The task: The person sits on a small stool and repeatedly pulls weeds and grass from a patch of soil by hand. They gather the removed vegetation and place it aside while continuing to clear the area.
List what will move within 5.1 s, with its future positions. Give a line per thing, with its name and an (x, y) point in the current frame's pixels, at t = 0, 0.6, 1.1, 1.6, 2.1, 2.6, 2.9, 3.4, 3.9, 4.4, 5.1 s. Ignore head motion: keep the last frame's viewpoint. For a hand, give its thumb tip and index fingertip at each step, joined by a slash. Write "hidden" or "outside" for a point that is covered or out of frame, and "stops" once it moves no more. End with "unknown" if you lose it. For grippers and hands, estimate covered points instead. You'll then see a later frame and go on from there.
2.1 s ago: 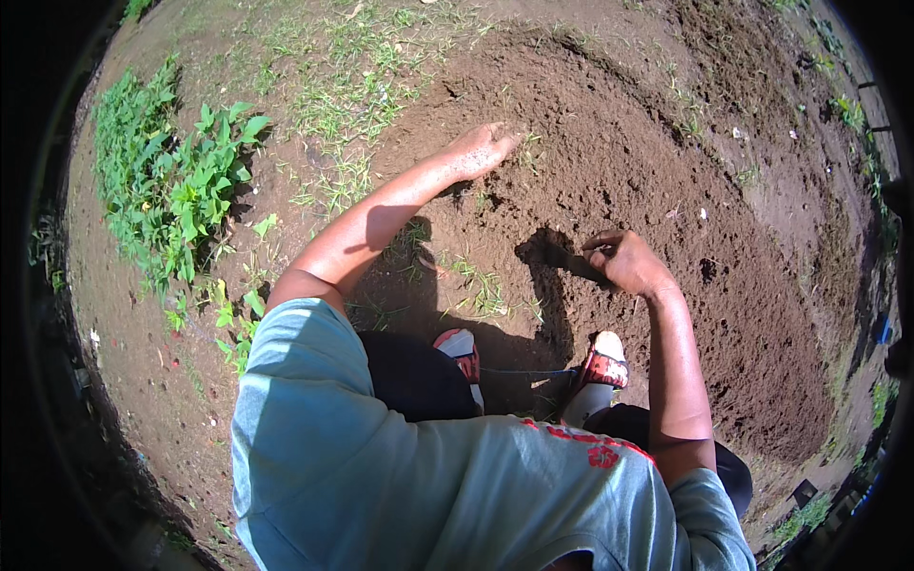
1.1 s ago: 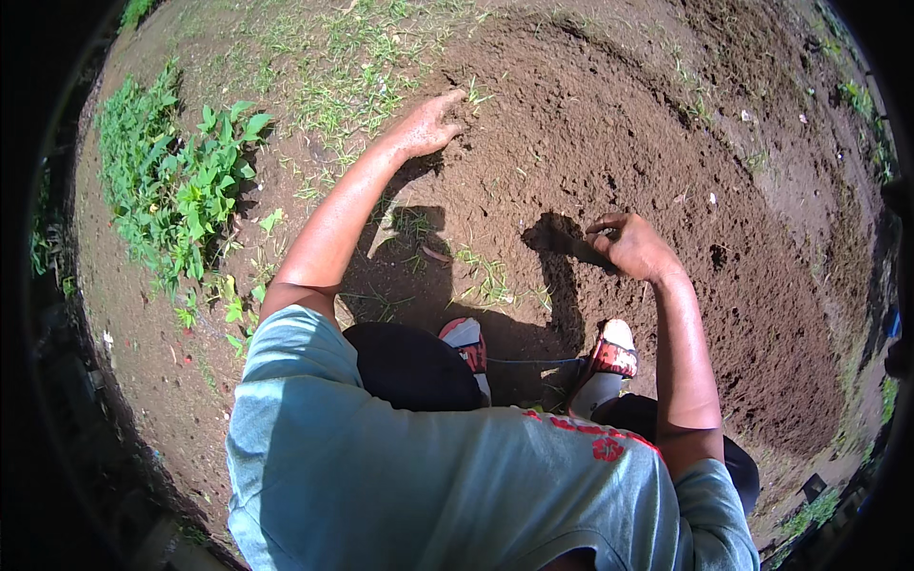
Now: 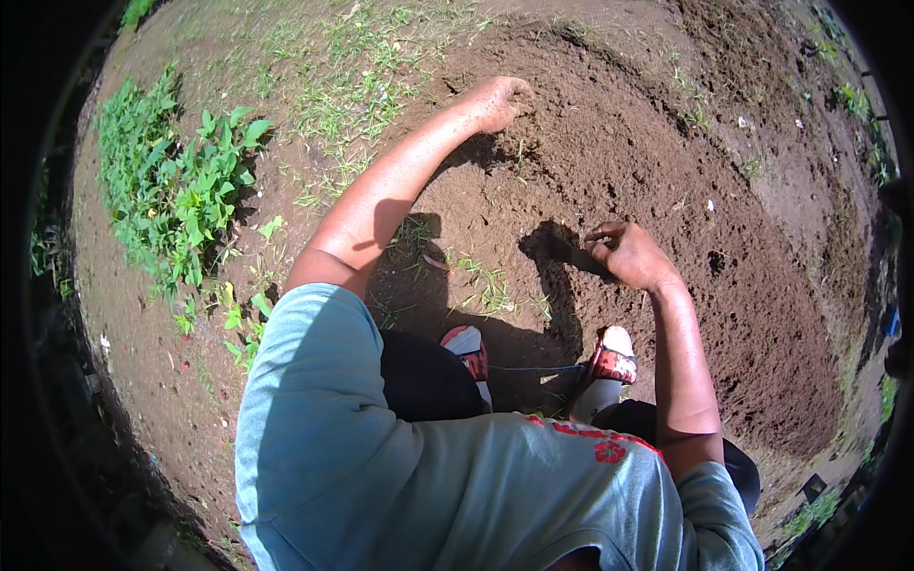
left hand: (520, 115)/(526, 102) (489, 201)/(509, 199) (491, 116)/(491, 104) (494, 121)/(490, 99) (438, 181)/(420, 151) (463, 141)/(450, 114) (448, 154)/(450, 128) (478, 159)/(459, 119) (437, 152)/(443, 145) (492, 171)/(490, 156) (469, 149)/(472, 136)

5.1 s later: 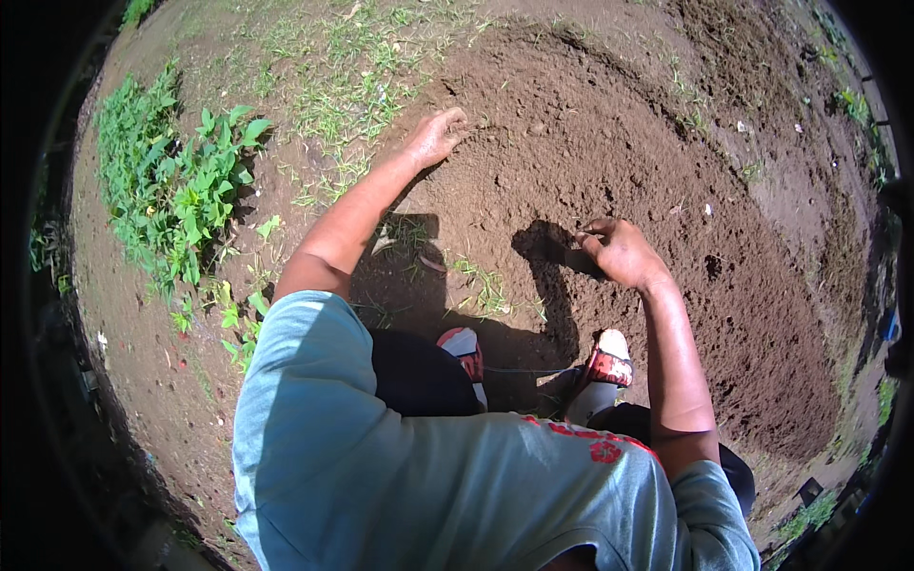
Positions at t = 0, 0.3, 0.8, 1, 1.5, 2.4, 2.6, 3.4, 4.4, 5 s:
small garden trowel with dark handle: (571, 254) (565, 245) (570, 248) (571, 246) (569, 248) (587, 249) (586, 248) (578, 251) (600, 268) (729, 300)
left hand: (467, 146)/(470, 133) (524, 140)/(510, 111) (476, 159)/(474, 148) (490, 134)/(496, 109) (490, 171)/(504, 155) (481, 79)/(484, 75) (518, 92)/(527, 84) (486, 119)/(490, 110) (497, 169)/(527, 172) (485, 139)/(435, 142)
right hand: (581, 238)/(590, 233) (575, 231)/(588, 225) (579, 232)/(589, 226) (579, 235)/(589, 230) (578, 236)/(588, 229) (595, 240)/(600, 236) (593, 238)/(594, 233) (587, 237)/(595, 230) (618, 287)/(617, 268) (752, 315)/(749, 307)

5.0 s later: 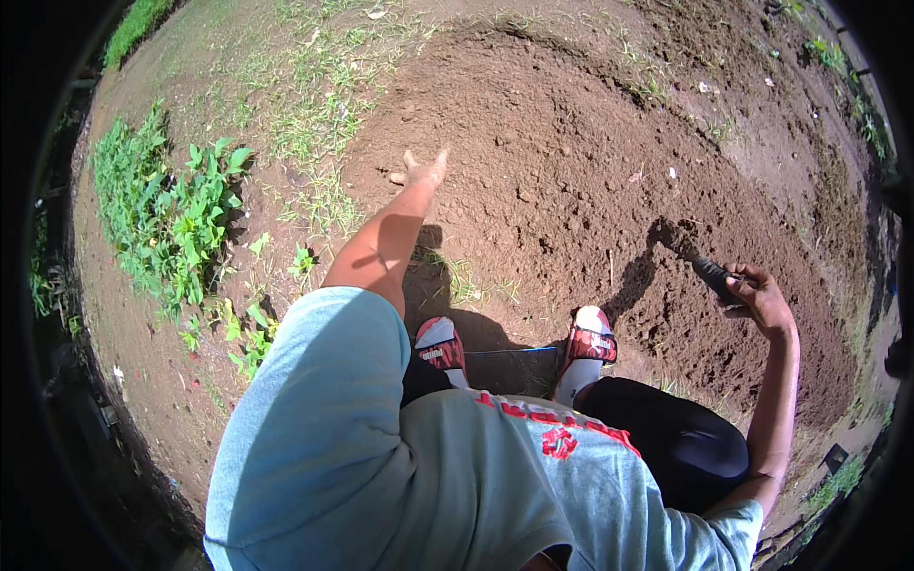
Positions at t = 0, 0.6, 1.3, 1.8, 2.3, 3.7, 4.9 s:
small garden trowel with dark handle: (703, 266) (714, 263) (726, 274) (730, 276) (719, 292) (689, 292) (686, 274)
left hand: (443, 142)/(400, 152) (572, 264)/(597, 247) (608, 140)/(593, 112) (497, 145)/(511, 128) (535, 225)/(548, 206) (504, 243)/(525, 229) (518, 211)/(529, 194)
right hand: (728, 278)/(726, 270) (738, 275)/(734, 261) (738, 283)/(738, 271) (746, 284)/(745, 272) (731, 292)/(729, 285) (679, 324)/(684, 306) (675, 297)/(681, 287)

